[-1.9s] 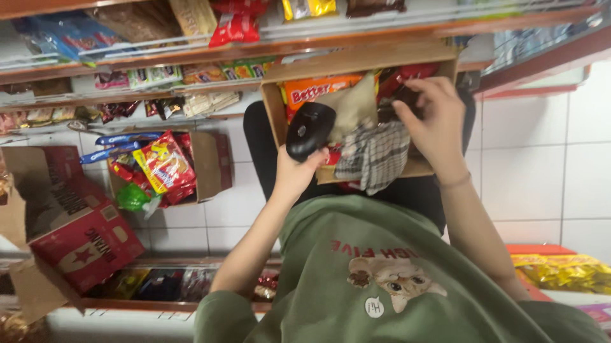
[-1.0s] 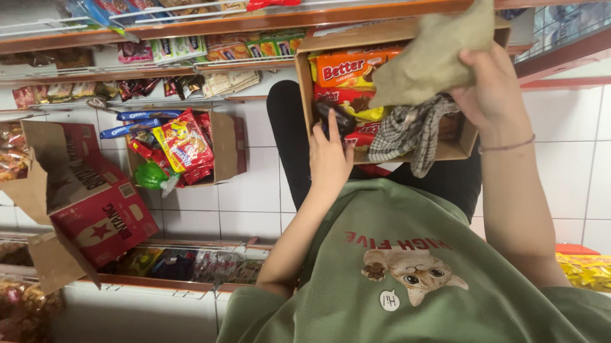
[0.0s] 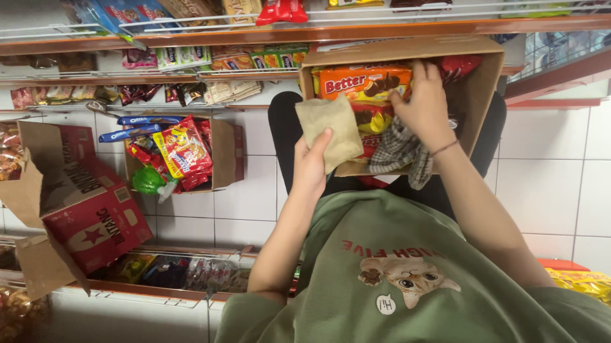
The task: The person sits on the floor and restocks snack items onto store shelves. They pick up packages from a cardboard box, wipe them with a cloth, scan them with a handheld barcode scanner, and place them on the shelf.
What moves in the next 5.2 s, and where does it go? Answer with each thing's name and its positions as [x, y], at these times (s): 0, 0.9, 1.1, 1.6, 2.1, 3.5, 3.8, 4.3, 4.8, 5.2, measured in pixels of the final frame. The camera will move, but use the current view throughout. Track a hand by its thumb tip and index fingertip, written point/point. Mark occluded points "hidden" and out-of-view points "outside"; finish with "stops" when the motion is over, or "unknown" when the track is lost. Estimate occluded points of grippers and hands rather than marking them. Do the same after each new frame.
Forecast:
olive-beige cloth: [329, 129] [364, 106] [367, 103] [377, 104] [415, 85] [392, 67] [418, 104] [394, 151] [384, 98] [444, 43]
orange Better caramel biscuit pack: [363, 84] [411, 108] [395, 130] [413, 119] [412, 119] [409, 122] [456, 96] [461, 94] [431, 90] [414, 130]
left hand: [327, 130]/[329, 116] [348, 121]/[346, 79] [356, 107]/[364, 72] [363, 111]/[359, 76] [416, 136]/[415, 87] [416, 119]/[388, 48] [402, 146]/[416, 110] [422, 184]/[394, 125] [365, 128]/[382, 89] [407, 105]/[448, 71]
right hand: [391, 93]/[410, 62] [427, 123]/[411, 122] [422, 122]/[416, 113] [411, 122]/[434, 69] [411, 95]/[420, 53] [429, 87]/[426, 58] [486, 84]/[482, 31] [554, 53]/[504, 19] [471, 70]/[457, 38] [457, 85]/[439, 54]

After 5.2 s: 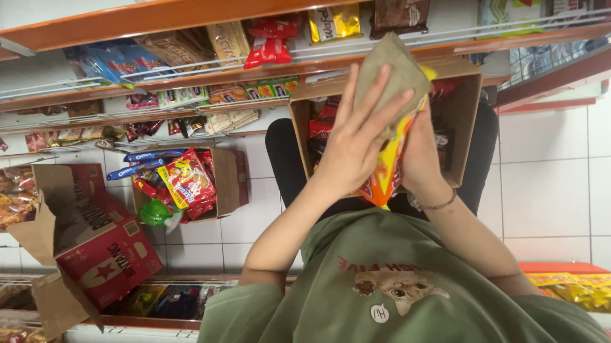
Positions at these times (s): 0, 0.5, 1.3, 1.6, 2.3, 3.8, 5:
olive-beige cloth: [391, 81] [384, 168] [334, 111] stops
checkered cloth: [411, 190] [411, 190] [411, 190] [414, 142] [485, 150] [451, 177] [387, 153]
orange Better caramel biscuit pack: [393, 148] [492, 100] [511, 134] [513, 136] [449, 133] [443, 115] [455, 155]
left hand: [381, 128]/[409, 98] [364, 186]/[392, 177] [416, 194]/[416, 152] [413, 173]/[429, 141] [453, 206]/[452, 149] [437, 227]/[448, 192] [404, 173]/[402, 143]
right hand: [427, 105]/[409, 78] [554, 90]/[518, 59] [576, 128]/[539, 98] [574, 132]/[541, 102] [475, 136]/[448, 117] [472, 118]/[440, 97] [477, 157]/[439, 141]

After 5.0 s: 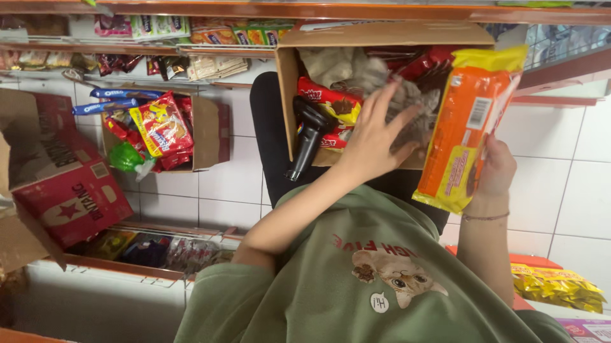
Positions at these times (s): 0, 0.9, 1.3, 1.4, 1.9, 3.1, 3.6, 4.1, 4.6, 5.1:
black handheld barcode scanner: [309, 131] [324, 129] [349, 127] [367, 135] [374, 122] [331, 116] [390, 161] outside outside outside
checkered cloth: [406, 105] [418, 128] stops
orange Better caramel biscuit pack: [470, 129] [422, 113] [428, 106] [430, 105] [436, 98] [439, 56] outside hidden hidden hidden
left hand: [411, 143]/[415, 107] [326, 161]/[308, 123] [344, 169]/[340, 122] [359, 172]/[361, 127] [383, 162]/[380, 127] [363, 167]/[373, 57] [412, 167]/[458, 93] [440, 49]/outside outside outside
right hand: [494, 133]/[455, 112] [443, 130]/[426, 91] [441, 131]/[426, 81] [440, 132]/[427, 79] [439, 123]/[438, 66] [424, 157]/[482, 41] outside unknown

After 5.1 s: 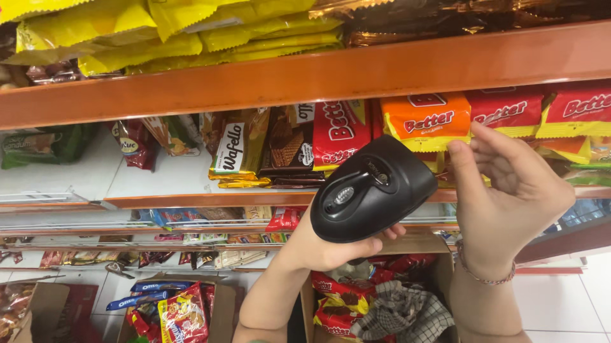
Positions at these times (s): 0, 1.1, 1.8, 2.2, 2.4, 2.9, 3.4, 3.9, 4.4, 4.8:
black handheld barcode scanner: [370, 191] [335, 280] [331, 308] [318, 309] [330, 322] [348, 339] [344, 327] [294, 305] [266, 296] [257, 266]
red Better biscuit pack: [339, 289] hidden [360, 305] [364, 290] [374, 288] [394, 285] [394, 285] [371, 290] [367, 306] [356, 280]
left hand: [376, 245]/[391, 191] [353, 318]/[345, 281] [349, 333]/[343, 331] [339, 334]/[334, 327] outside/[339, 329] outside/[354, 331] outside/[353, 326] outside/[318, 283] [288, 336]/[284, 264] [284, 314]/[285, 245]
right hand: [458, 139]/[477, 122] [423, 244]/[431, 231] [370, 330]/[358, 290] [386, 304]/[392, 279] [408, 296]/[405, 276] [436, 300]/[432, 275] [424, 314]/[433, 285] outside outside outside/[410, 313]

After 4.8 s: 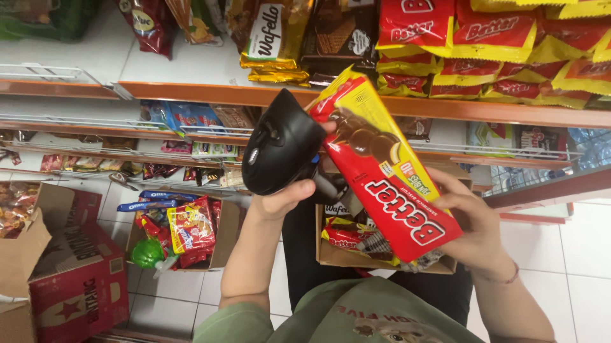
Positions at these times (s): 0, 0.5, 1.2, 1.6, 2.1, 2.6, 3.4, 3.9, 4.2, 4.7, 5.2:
black handheld barcode scanner: [284, 145] [322, 224] [372, 58] outside outside [390, 185] [349, 230] [338, 228] [333, 229] [332, 218] [340, 226]
olive-beige cloth: [348, 175] [348, 175] [348, 175] [348, 175] [348, 175] [348, 175] [348, 175] [348, 175] [334, 199] [331, 193] [358, 221]
checkered cloth: [396, 250] [396, 250] [396, 250] [396, 250] [396, 250] [396, 250] [405, 249] [411, 203] [423, 214] stops
red Better biscuit pack: [384, 167] [405, 80] outside outside outside hidden hidden hidden hidden hidden hidden
left hand: [312, 190]/[313, 128] [354, 191]/[346, 135] [379, 153]/[385, 96] [385, 124]/[380, 25] [398, 112]/[380, 7] [380, 225]/[382, 197] [347, 247]/[332, 227] [345, 244]/[331, 212] [346, 247]/[332, 214] [344, 244]/[338, 214] [355, 231]/[341, 207]
right hand: [419, 241]/[434, 200] [394, 180]/[448, 147] [419, 51]/[476, 4] [439, 28]/[477, 19] [444, 26]/[476, 25] [455, 144]/[472, 147] [412, 257]/[415, 244] [404, 221]/[411, 205] [348, 205]/[354, 183] [345, 194]/[349, 183] [373, 203]/[365, 191]

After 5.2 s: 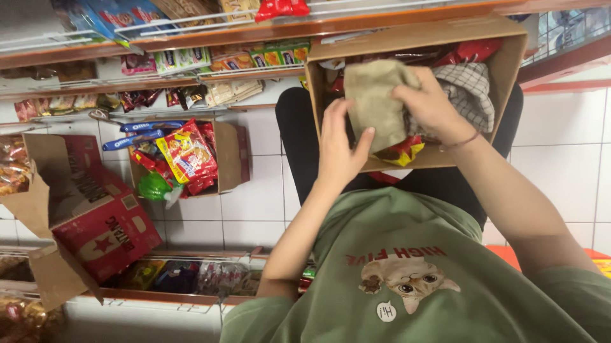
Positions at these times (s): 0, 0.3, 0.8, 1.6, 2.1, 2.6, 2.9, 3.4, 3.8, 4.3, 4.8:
black handheld barcode scanner: [348, 127] [356, 132] [372, 144] [372, 144] [372, 144] [372, 144] [372, 144] [372, 144] [372, 144] [372, 144] hidden
olive-beige cloth: [378, 103] [373, 121] [332, 142] [352, 129] [475, 107] [415, 156] [474, 62] [474, 165] [420, 81] [477, 140] [360, 112]
red Better biscuit pack: [403, 150] [403, 150] [381, 157] [443, 144] [501, 158] [597, 106] [541, 145] outside [497, 159] [567, 105] [578, 116]
left hand: [368, 132]/[348, 104] [369, 134]/[367, 119] [320, 148]/[324, 135] [356, 146]/[336, 111] [458, 160]/[477, 126] [385, 159]/[399, 138] [464, 125]/[445, 65] [436, 203]/[453, 181] [411, 129]/[406, 89] [441, 180]/[468, 153] [363, 134]/[361, 115]
right hand: [390, 92]/[378, 78] [395, 102]/[391, 102] [383, 164]/[385, 144] [460, 154]/[452, 136] [477, 134]/[460, 104] [577, 93]/[504, 81] [503, 116]/[481, 91] [592, 112]/[553, 62] [508, 122]/[461, 97] [560, 109]/[520, 78] outside/[572, 86]

